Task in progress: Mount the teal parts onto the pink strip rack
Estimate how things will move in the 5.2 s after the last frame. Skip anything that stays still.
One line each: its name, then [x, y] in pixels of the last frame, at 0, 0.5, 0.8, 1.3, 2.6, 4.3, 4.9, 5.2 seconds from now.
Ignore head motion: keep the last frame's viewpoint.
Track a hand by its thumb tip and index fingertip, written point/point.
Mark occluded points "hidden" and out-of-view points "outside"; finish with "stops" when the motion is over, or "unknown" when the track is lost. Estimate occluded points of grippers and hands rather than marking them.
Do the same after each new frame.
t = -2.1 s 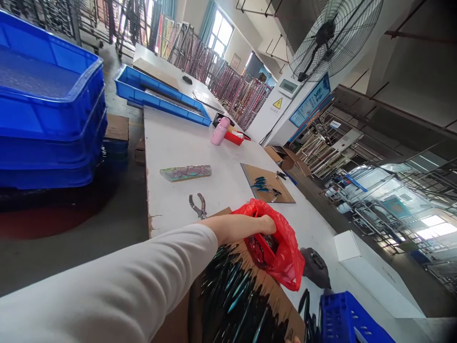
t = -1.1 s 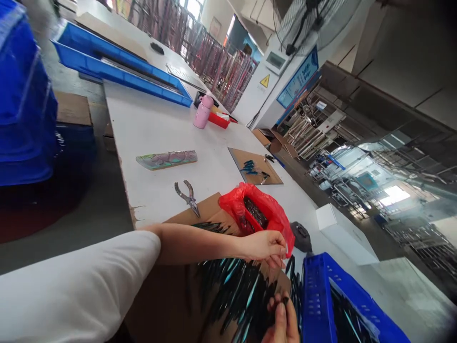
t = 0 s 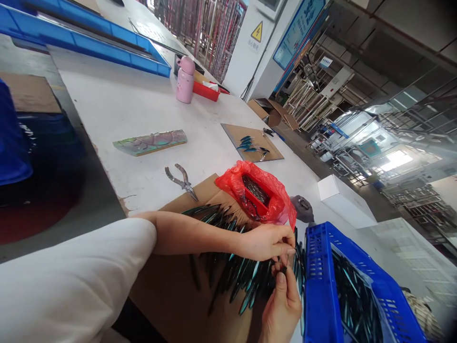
dark teal elongated part: hidden hidden hidden hidden hidden [273, 254] [274, 261] [273, 264]
left hand: [294, 252]/[291, 250] [294, 252]/[291, 250] [294, 252]/[291, 249] [294, 253]/[290, 250] [267, 202]/[270, 202] [275, 190]/[269, 189] [293, 242]/[286, 239] [292, 246]/[287, 243]
right hand: [281, 274]/[285, 262] [281, 273]/[285, 262] [280, 273]/[285, 261] [280, 273]/[285, 262] [265, 247]/[271, 240] [274, 255]/[273, 244] [274, 263]/[275, 255] [277, 265]/[279, 255]

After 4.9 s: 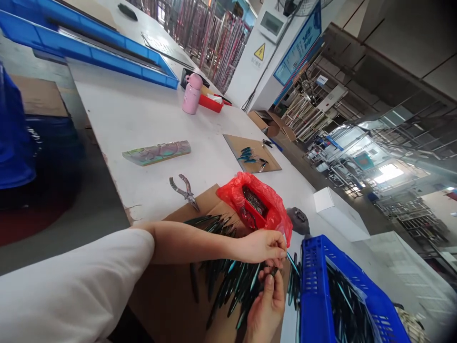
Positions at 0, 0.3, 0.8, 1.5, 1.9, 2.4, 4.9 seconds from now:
left hand: [290, 256]/[284, 253] [290, 260]/[284, 257] [289, 261]/[284, 260] [290, 263]/[284, 261] [289, 261]/[284, 261] [287, 264]/[282, 263] [279, 211]/[276, 212]
right hand: [272, 276]/[273, 267] [274, 278]/[276, 268] [272, 278]/[276, 269] [273, 279]/[277, 269] [273, 280]/[277, 269] [272, 279]/[276, 269] [280, 289]/[279, 276]

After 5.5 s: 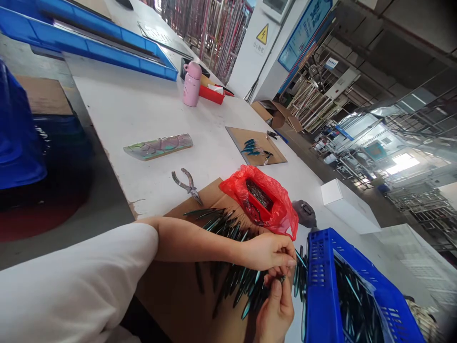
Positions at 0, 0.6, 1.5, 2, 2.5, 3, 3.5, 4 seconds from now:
left hand: [298, 265]/[291, 261] [294, 268]/[291, 265] [290, 264]/[293, 253] [292, 256]/[295, 257] [298, 276]/[298, 273] [298, 275]/[296, 272] stops

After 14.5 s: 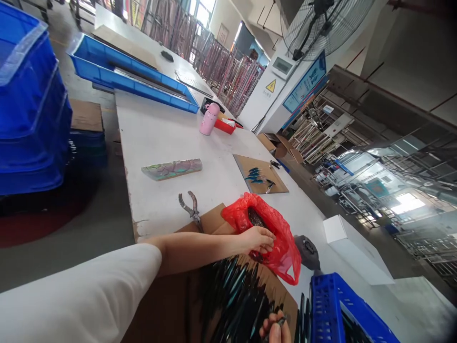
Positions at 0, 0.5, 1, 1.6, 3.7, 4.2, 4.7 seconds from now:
left hand: [279, 244]/[276, 242] [302, 314]/[294, 308] [301, 319]/[294, 311] [293, 321]/[291, 317] unknown

